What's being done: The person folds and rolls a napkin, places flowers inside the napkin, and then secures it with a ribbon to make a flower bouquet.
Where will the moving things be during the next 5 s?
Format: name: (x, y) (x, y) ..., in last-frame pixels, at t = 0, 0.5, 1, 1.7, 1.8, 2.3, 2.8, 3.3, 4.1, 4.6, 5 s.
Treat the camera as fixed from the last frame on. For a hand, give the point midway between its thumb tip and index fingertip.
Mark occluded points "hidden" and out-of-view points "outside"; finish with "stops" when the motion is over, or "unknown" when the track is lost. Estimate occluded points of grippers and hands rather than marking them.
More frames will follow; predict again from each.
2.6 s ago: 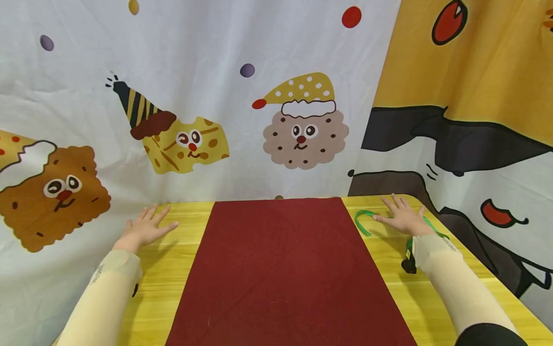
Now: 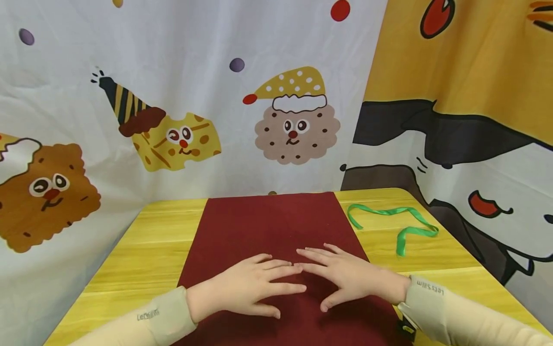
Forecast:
left hand: (292, 305) (296, 331) (297, 344) outside outside outside outside outside outside stops
right hand: (310, 289) (326, 314) (335, 332) (332, 339) (331, 342) outside outside outside (364, 335) (367, 328) (376, 323)

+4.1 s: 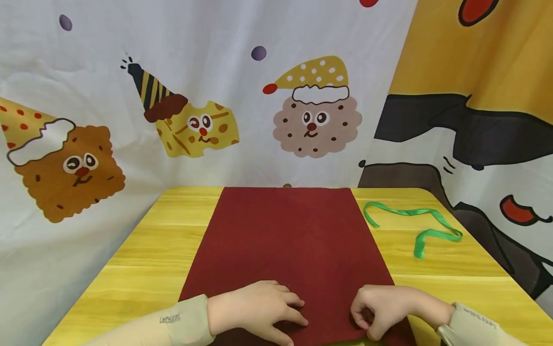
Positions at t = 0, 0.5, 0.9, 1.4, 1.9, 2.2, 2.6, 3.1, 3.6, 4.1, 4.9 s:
left hand: (300, 339) (305, 341) (302, 338) (302, 338) (305, 338) (305, 337) (302, 329) (300, 320) (296, 311) (293, 303) (287, 296)
right hand: (375, 334) (378, 327) (389, 323) (394, 308) (386, 286) (380, 278) (374, 266) (369, 254) (358, 244) (351, 234) (338, 224)

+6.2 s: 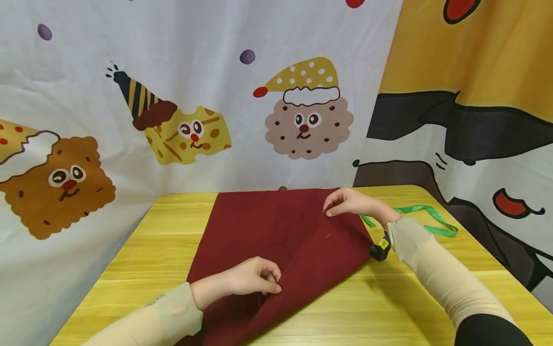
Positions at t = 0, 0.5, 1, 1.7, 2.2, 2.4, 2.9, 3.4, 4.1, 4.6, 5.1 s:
dark red cloth napkin: (283, 250) (284, 250) (282, 250) (281, 250) (281, 250) (280, 250) (278, 249) (277, 248) (272, 247) (269, 246) (265, 246)
left hand: (279, 292) (275, 286) (270, 279) (266, 275) (263, 272) (261, 271) (257, 267) (253, 264) (248, 260) (245, 254) (239, 249)
right hand: (328, 215) (320, 208) (315, 200) (309, 195) (302, 191) (300, 191) (293, 188) (286, 186) (277, 182) (274, 179) (268, 175)

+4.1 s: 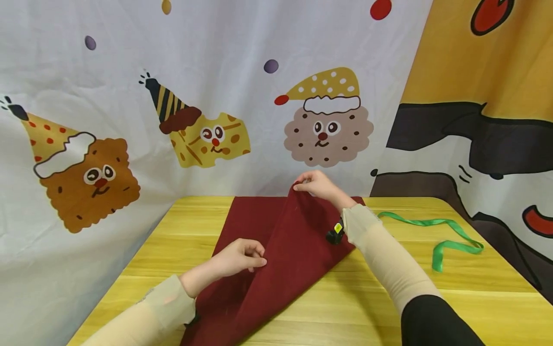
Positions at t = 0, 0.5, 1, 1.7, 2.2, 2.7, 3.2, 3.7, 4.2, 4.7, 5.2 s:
dark red cloth napkin: (289, 252) (286, 251) (282, 250) (277, 248) (273, 247) (269, 247) (267, 245) (265, 244) (262, 244) stops
left hand: (265, 264) (262, 257) (257, 252) (251, 246) (245, 246) (242, 244) (240, 240) (235, 239) (230, 238) (227, 238) (225, 236)
right hand: (296, 187) (291, 184) (286, 181) (279, 179) (274, 178) (271, 176) (271, 175) (268, 175) (263, 172) (259, 173) (258, 172)

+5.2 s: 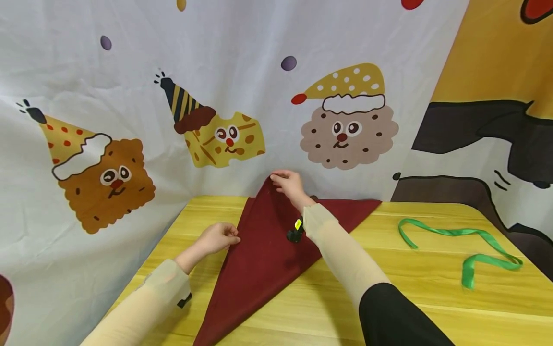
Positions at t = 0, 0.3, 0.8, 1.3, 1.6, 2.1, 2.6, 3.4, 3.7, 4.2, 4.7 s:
right hand: (272, 174) (272, 176) (271, 182) (270, 188) (266, 191) (264, 194) (261, 189) (261, 197) (260, 198) stops

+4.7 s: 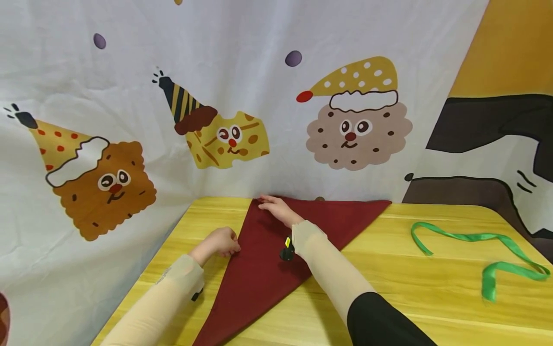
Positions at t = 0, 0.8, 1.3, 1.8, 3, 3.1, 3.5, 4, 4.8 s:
dark red cloth napkin: (269, 250) (279, 254) stops
left hand: (236, 250) (237, 250) (238, 251) (232, 271) (216, 332) (216, 332) (211, 334) stops
right hand: (261, 200) (263, 210) (273, 234) (265, 274) (230, 340) (229, 341) (230, 345) stops

